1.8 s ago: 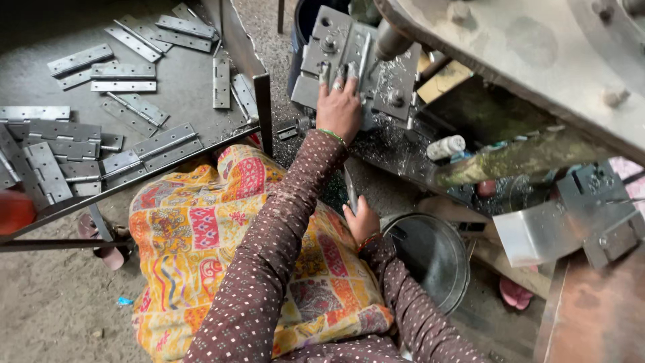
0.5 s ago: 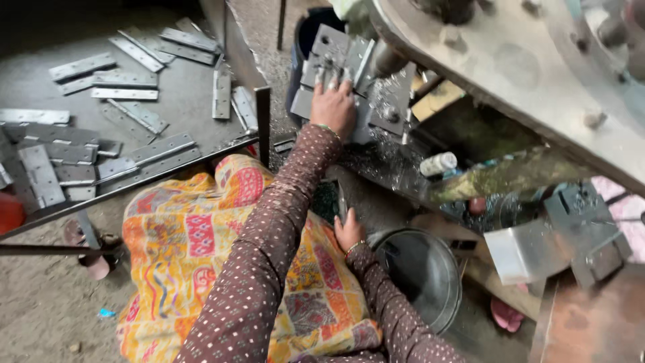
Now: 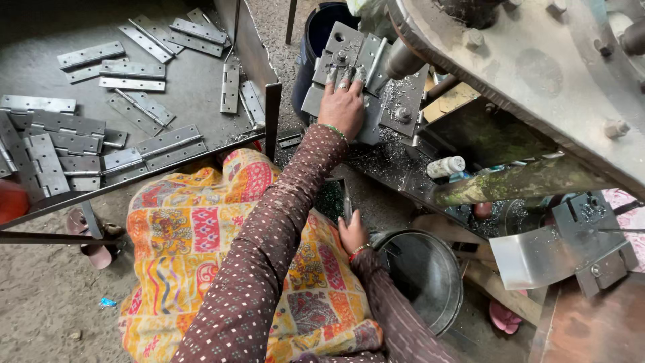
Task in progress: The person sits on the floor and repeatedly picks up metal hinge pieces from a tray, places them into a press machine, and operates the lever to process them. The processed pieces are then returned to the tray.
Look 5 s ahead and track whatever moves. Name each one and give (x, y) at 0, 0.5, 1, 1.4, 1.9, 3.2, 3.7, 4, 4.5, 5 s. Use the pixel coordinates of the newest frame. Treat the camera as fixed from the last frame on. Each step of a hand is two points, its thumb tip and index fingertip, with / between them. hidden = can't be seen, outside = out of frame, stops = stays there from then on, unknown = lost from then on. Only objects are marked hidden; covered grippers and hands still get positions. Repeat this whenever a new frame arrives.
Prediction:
metal press lever handle: (347, 205) (373, 186) (375, 181) (368, 175) (384, 181) (367, 181) (367, 181) (362, 184) stops
steel butt hinge: (47, 164) (47, 164) (47, 164) (47, 164) (55, 140) (31, 154) (103, 168) (156, 94) (240, 83) (268, 79)
left hand: (359, 101)/(359, 94) (323, 157)/(324, 141) (253, 157)/(239, 140) (138, 156)/(114, 144) (106, 149)/(73, 144) (78, 169)/(50, 163) (114, 170)/(89, 168) (179, 117)/(150, 90) (231, 98)/(223, 84) (256, 96)/(253, 84)
right hand: (340, 216)/(356, 209) (378, 202)/(384, 193) (372, 192)/(380, 183) (369, 190)/(376, 180) (379, 198)/(390, 189) (363, 197)/(375, 191) (360, 203)/(373, 194) (358, 206)/(379, 204) stops

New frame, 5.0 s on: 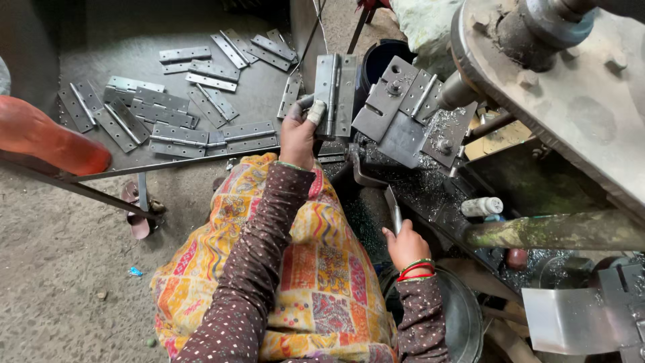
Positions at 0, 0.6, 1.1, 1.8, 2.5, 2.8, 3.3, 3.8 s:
metal press lever handle: (394, 211) (397, 214) (393, 210) (377, 224) (385, 216) (375, 220) (379, 225) (397, 213)
steel butt hinge: (334, 95) (378, 132) (413, 140) (417, 135) (424, 114) (431, 104) (436, 98) (423, 125)
left hand: (317, 109)/(316, 99) (365, 141)/(348, 121) (406, 170)/(398, 145) (397, 161)/(397, 145) (403, 138)/(405, 126) (409, 135)/(410, 123) (410, 121)/(413, 114) (396, 159)/(400, 147)
right hand: (385, 228)/(404, 231) (385, 229)/(404, 230) (383, 229)/(403, 230) (368, 236)/(383, 233) (376, 234)/(391, 234) (366, 234)/(379, 233) (370, 235)/(380, 238) (409, 220)/(411, 217)

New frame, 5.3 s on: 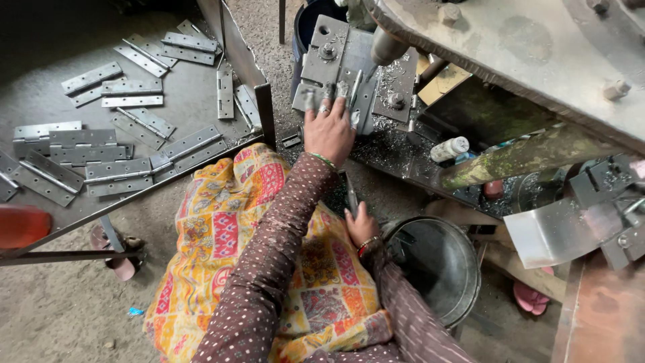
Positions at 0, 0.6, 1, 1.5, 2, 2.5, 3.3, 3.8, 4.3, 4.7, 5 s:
metal press lever handle: (351, 195) (351, 197) (362, 190) (357, 202) (356, 198) (364, 191) (368, 189) (365, 184) (362, 187) (356, 196) (354, 199)
steel butt hinge: (354, 98) (352, 85) (358, 79) (361, 75) (366, 57) stops
steel butt hinge: (83, 138) (83, 138) (83, 138) (83, 138) (83, 138) (83, 138) (79, 142) (313, 123) (352, 120) (352, 105) (351, 106)
left hand: (351, 123)/(345, 106) (346, 109)/(343, 98) (349, 117)/(348, 110) (354, 110)/(351, 99) (352, 93)/(350, 92) (210, 149)/(200, 132) (96, 138)/(99, 129) (300, 144)/(320, 137) (349, 148)/(342, 131) (341, 131)/(339, 113) (340, 130)/(338, 114)
right hand: (346, 210)/(361, 206) (347, 210)/(361, 206) (357, 214)/(373, 208) (351, 215)/(366, 211) (346, 215)/(358, 211) (373, 193)/(382, 185) (371, 194)/(378, 189) (367, 197)/(376, 189) (360, 199)/(373, 188) (353, 210)/(364, 205) (352, 213)/(368, 205)

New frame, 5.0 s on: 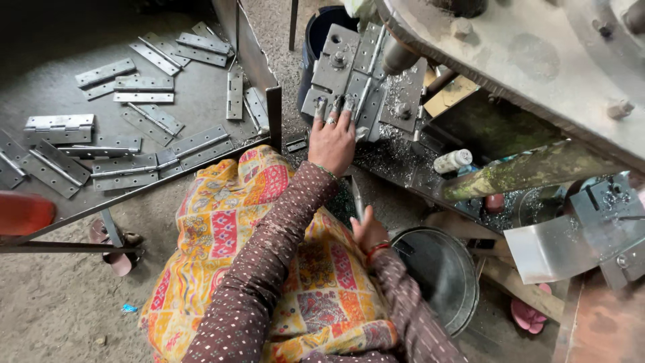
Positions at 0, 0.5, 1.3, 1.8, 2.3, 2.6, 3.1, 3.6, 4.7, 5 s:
metal press lever handle: (357, 200) (355, 197) (363, 187) (359, 198) (367, 192) (371, 190) (366, 187) (355, 197) (363, 186) (354, 196)
steel butt hinge: (363, 105) (364, 87) (370, 62) (370, 63) (364, 139) (372, 91) (357, 111) (364, 97) (371, 73) (372, 70)
left hand: (349, 128)/(348, 112) (351, 124)/(349, 113) (355, 99)/(355, 96) (356, 93)/(354, 96) (359, 154)/(360, 147) (378, 107)/(375, 100) (354, 138)/(344, 110) (357, 120)/(354, 106) (363, 111)/(358, 101) (359, 108)/(357, 100)
right hand: (353, 214)/(370, 207) (347, 213)/(363, 205) (360, 213)/(376, 211) (354, 213)/(371, 206) (377, 196)/(388, 188) (377, 197)/(388, 189) (360, 204)/(379, 193) (351, 211)/(364, 205) (356, 212)/(376, 208) (341, 213)/(358, 206)

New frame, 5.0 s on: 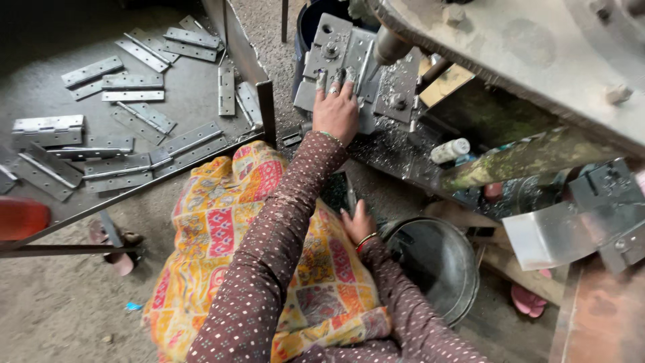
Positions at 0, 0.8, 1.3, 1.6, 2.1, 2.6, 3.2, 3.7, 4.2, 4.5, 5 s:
metal press lever handle: (351, 195) (355, 194) (357, 185) (365, 182) (367, 182) (365, 185) (361, 185) (360, 188) (348, 198) (356, 185) (355, 184)
steel butt hinge: (363, 69) (363, 57) (362, 52) (362, 52) (362, 52) (362, 52) (362, 52) (362, 52) (362, 52) (362, 52) hidden
steel butt hinge: (50, 167) (50, 167) (50, 167) (50, 167) (38, 154) (117, 131) (324, 103) (353, 112) (354, 104) (356, 83) (353, 94)
left hand: (351, 106)/(349, 99) (349, 90)/(350, 86) (315, 126)/(315, 102) (170, 165)/(152, 140) (86, 158)/(81, 150) (111, 141)/(100, 143) (324, 131)/(333, 106) (349, 142)/(344, 124) (344, 136)/(341, 121) (346, 118)/(346, 105) (343, 121)/(342, 110)
right hand: (338, 212)/(355, 205) (352, 205)/(362, 207) (354, 205)/(366, 211) (358, 196)/(370, 201) (360, 195)/(372, 202) (357, 198)/(372, 202) (354, 202)/(372, 203) (352, 207)/(373, 201) (342, 214)/(355, 208) (352, 209)/(369, 205) (350, 206)/(367, 202)

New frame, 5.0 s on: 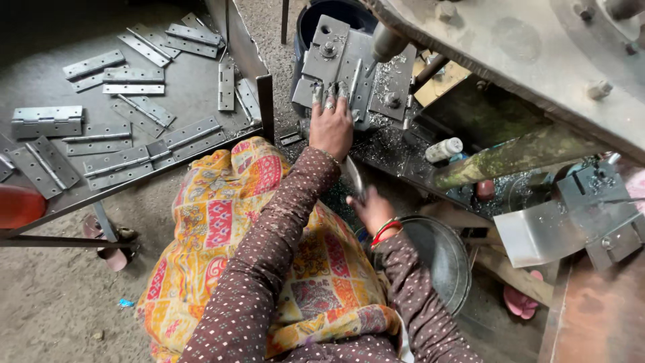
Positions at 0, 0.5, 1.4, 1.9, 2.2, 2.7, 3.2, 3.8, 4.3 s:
metal press lever handle: (355, 179) (351, 192) (357, 185) (358, 186) (346, 192) (364, 179) (366, 184) (363, 180) (348, 192)
steel butt hinge: (354, 88) (353, 81) (359, 67) (367, 59) (366, 46) (372, 97) (400, 93) (372, 106) (368, 93)
left hand: (344, 115)/(343, 105) (347, 113)/(345, 103) (350, 106)/(349, 99) (357, 98)/(355, 89) (350, 81)/(352, 75) (351, 141)/(356, 127) (374, 109)/(372, 104) (361, 131)/(348, 111) (350, 120)/(347, 106)
right hand: (350, 201)/(367, 198) (342, 206)/(357, 199) (351, 208)/(368, 205) (351, 207)/(367, 200) (342, 204)/(354, 201) (376, 183)/(382, 177) (376, 189)/(381, 184) (359, 198)/(376, 187) (345, 203)/(357, 198)

